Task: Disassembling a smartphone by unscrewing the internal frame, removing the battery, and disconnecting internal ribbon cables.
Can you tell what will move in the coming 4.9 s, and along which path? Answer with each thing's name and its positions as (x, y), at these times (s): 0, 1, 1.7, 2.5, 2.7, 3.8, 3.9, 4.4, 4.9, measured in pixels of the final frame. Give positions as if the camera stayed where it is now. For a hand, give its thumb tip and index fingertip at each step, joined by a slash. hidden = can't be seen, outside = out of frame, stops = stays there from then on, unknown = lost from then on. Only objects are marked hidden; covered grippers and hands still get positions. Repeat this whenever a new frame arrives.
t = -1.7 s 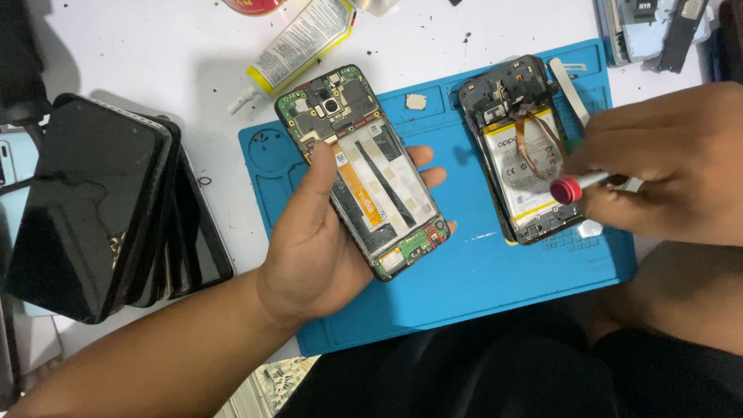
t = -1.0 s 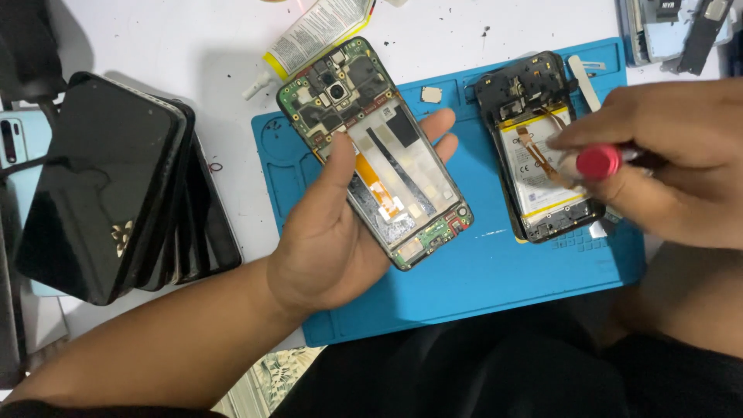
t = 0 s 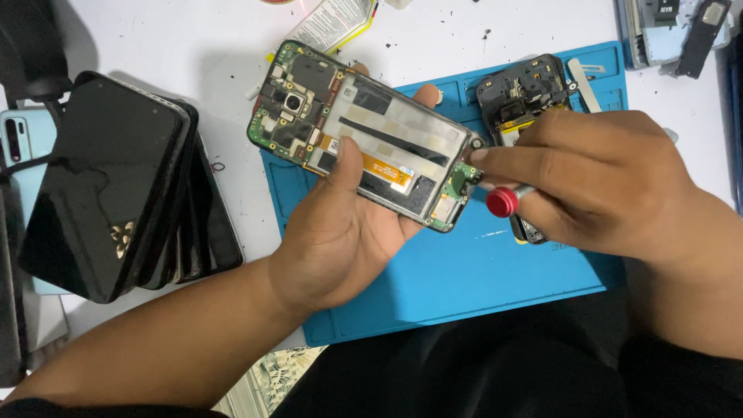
opened smartphone frame with motherboard: (366, 136) (359, 127) (351, 126) stops
silver screwdriver with red cap: (526, 190) hidden (517, 124) hidden hidden (517, 117) (520, 113) (561, 97) (553, 119)
small green charging circuit board: (457, 186) (451, 177) (444, 170) (445, 169) (444, 167) (438, 161) (440, 161) (445, 167) (445, 170)
small round vibration motor: (477, 144) (467, 132) (457, 129) (458, 128) (457, 126) (448, 117) (450, 117) (457, 126) (457, 129)
left hand: (348, 141)/(399, 89) (358, 146)/(401, 94) (348, 138)/(399, 91) (345, 138)/(400, 92) (346, 140)/(398, 93) (339, 131)/(400, 89) (352, 136)/(400, 92) (374, 155)/(379, 89) (373, 154)/(378, 89)
right hand: (514, 190)/(485, 158) (527, 140)/(492, 148) (504, 134)/(490, 139) (549, 118)/(539, 117) (532, 137)/(528, 130) (521, 131)/(501, 129) (525, 129)/(505, 129) (539, 124)/(495, 93) (503, 154)/(483, 131)

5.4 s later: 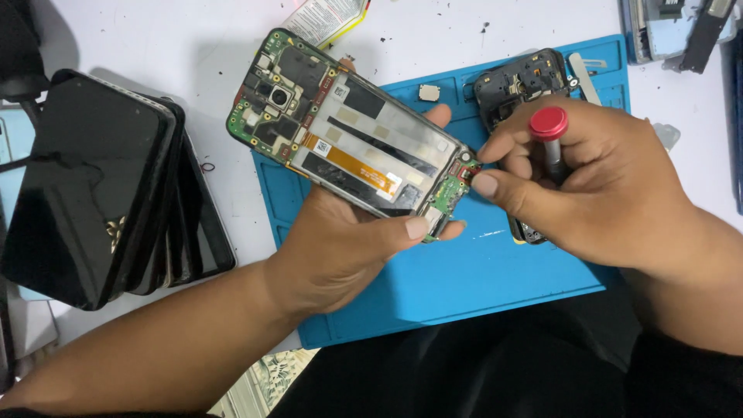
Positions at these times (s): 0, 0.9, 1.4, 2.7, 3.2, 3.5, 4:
silver screwdriver with red cap: (554, 157) (636, 93) (625, 64) stops
curved metal tweezers: (585, 84) (585, 84) (586, 108) hidden (549, 229) (541, 231) hidden
small green charging circuit board: (449, 193) (452, 207) (441, 206) stops
small round vibration motor: (466, 156) (467, 170) stops
left hand: (425, 220)/(412, 112) (429, 223)/(425, 132) (427, 221)/(426, 132) (428, 227)/(418, 124) (426, 224)/(427, 131) stops
right hand: (485, 178)/(491, 160) (616, 90)/(633, 60) (590, 117)/(613, 107) (544, 213)/(557, 201) (536, 229)/(535, 228) (527, 229)/(525, 234) (579, 182)/(600, 116)

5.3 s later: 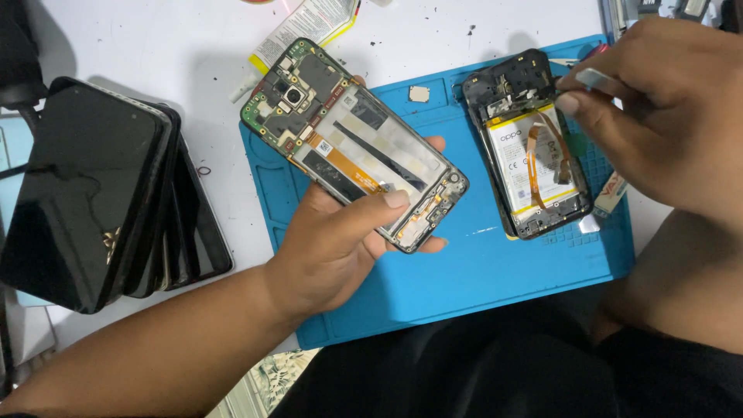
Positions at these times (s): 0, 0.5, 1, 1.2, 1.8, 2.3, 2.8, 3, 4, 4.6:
opened smartphone frame with motherboard: (354, 145) (361, 149) (363, 151) (353, 146) (352, 146) (352, 145) (348, 143) (346, 141) stops
curved metal tweezers: (586, 80) (576, 68) (626, 140) (621, 144) (597, 134) (595, 147) (580, 157) (578, 157) (597, 136) (620, 55)
small round vibration motor: (454, 178) (462, 191) (466, 199) (459, 184) (454, 179) (452, 171) (443, 156) (441, 151) (464, 156) (504, 87)
left hand: (403, 197)/(408, 132) (408, 208)/(422, 140) (408, 211)/(425, 143) (396, 199)/(411, 130) (386, 191)/(399, 125) (385, 188)/(398, 119) (382, 180)/(393, 115) (380, 176)/(388, 113) (374, 175)/(381, 109) (382, 178)/(385, 112)
right hand: (568, 101)/(582, 90) (562, 79)/(572, 57) (648, 124)/(569, 117) (678, 114)/(595, 111) (567, 158)/(586, 91) (554, 172)/(562, 143) (542, 180)/(537, 158) (531, 178)/(533, 161) (560, 137)/(575, 120) (571, 62)/(578, 47)

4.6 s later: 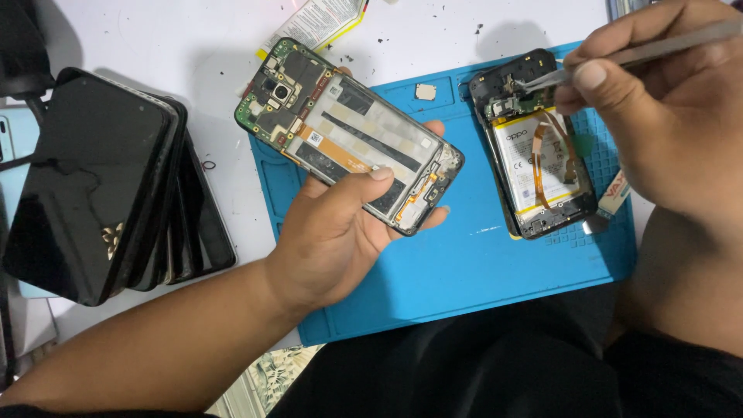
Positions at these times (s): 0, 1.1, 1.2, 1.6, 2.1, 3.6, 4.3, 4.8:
opened smartphone frame with motherboard: (349, 136) (353, 138) (355, 139) (355, 138) (364, 142) (445, 223) (446, 227) (440, 229)
curved metal tweezers: (629, 56) (564, 115) (538, 162) (572, 95) hidden (579, 168) (546, 228) (524, 241)
copper ribbon cable: (537, 170) (506, 174) (504, 171) (545, 175) (546, 134) stops
left hand: (389, 175)/(392, 109) (393, 179)/(404, 118) (393, 179)/(408, 120) (395, 178)/(403, 117) (401, 188)/(419, 131) (449, 269)/(491, 217) (450, 274)/(477, 239) (453, 266)/(481, 234)
right hand: (581, 62)/(587, 47) (546, 167)/(567, 146) (510, 199)/(548, 166) (552, 122)/(597, 126) (615, 54)/(607, 77) (571, 175)/(545, 168) (529, 222)/(453, 185) (507, 248)/(436, 190)

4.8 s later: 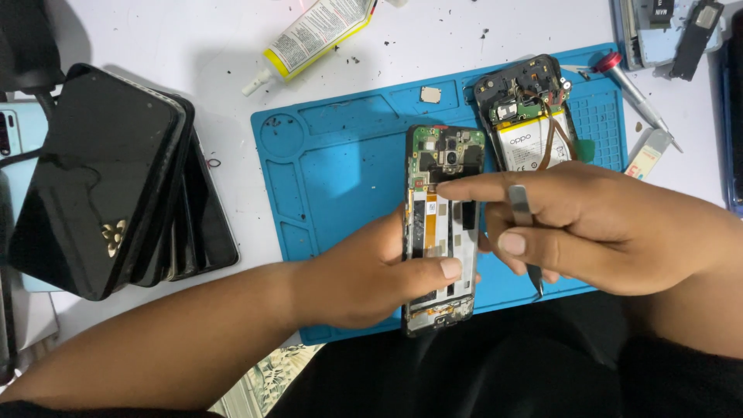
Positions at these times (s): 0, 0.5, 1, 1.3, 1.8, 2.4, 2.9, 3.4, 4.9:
opened smartphone frame with motherboard: (443, 229) (451, 241) (436, 201) (433, 198) (435, 202) (435, 206) (447, 227) (444, 226) (440, 225)
curved metal tweezers: (527, 242) (528, 235) (555, 242) (552, 251) (564, 251) (598, 196) (593, 140) (557, 155) (514, 197)
left hand: (456, 266)/(483, 235) (458, 283)/(477, 270) (465, 255)/(463, 259) (468, 256)/(448, 260) (469, 262)/(483, 215) (452, 239)/(478, 190) (449, 246)/(487, 194) (446, 248)/(485, 190) (435, 229)/(462, 188)
right hand: (510, 248)/(440, 190) (508, 234)/(458, 213) (532, 223)/(451, 183) (531, 233)/(435, 185) (538, 225)/(437, 190) (601, 170)/(524, 150) (556, 169)/(565, 134) (531, 181)/(538, 156) (517, 201)/(495, 215)

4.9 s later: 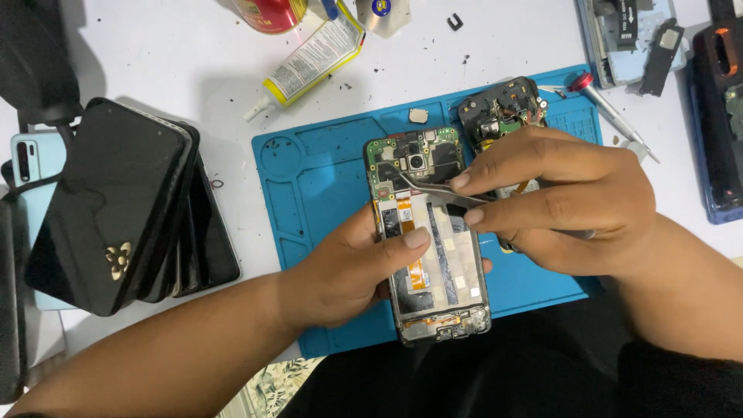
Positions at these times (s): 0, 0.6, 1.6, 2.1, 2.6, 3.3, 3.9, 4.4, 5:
opened smartphone frame with motherboard: (430, 235) (432, 238) (430, 233) (429, 229) (429, 230) (434, 233) (440, 254) (404, 271) (399, 268)
curved metal tweezers: (493, 207) (525, 168) (530, 164) (497, 202) (485, 206) (539, 162) (562, 146) (566, 126) (567, 125)
left hand: (423, 238)/(450, 200) (432, 247)/(471, 205) (435, 251)/(469, 205) (428, 244)/(456, 211) (426, 244)/(457, 199) (434, 256)/(477, 218) (435, 275)/(474, 226) (390, 228)/(455, 285) (396, 232)/(453, 272)
right hand: (497, 210)/(476, 223) (502, 188)/(510, 157) (508, 176)/(514, 152) (488, 213)/(482, 206) (476, 215)/(462, 217) (528, 172)/(534, 144) (572, 140)/(556, 122) (597, 110)/(559, 116) (550, 132)/(559, 109)

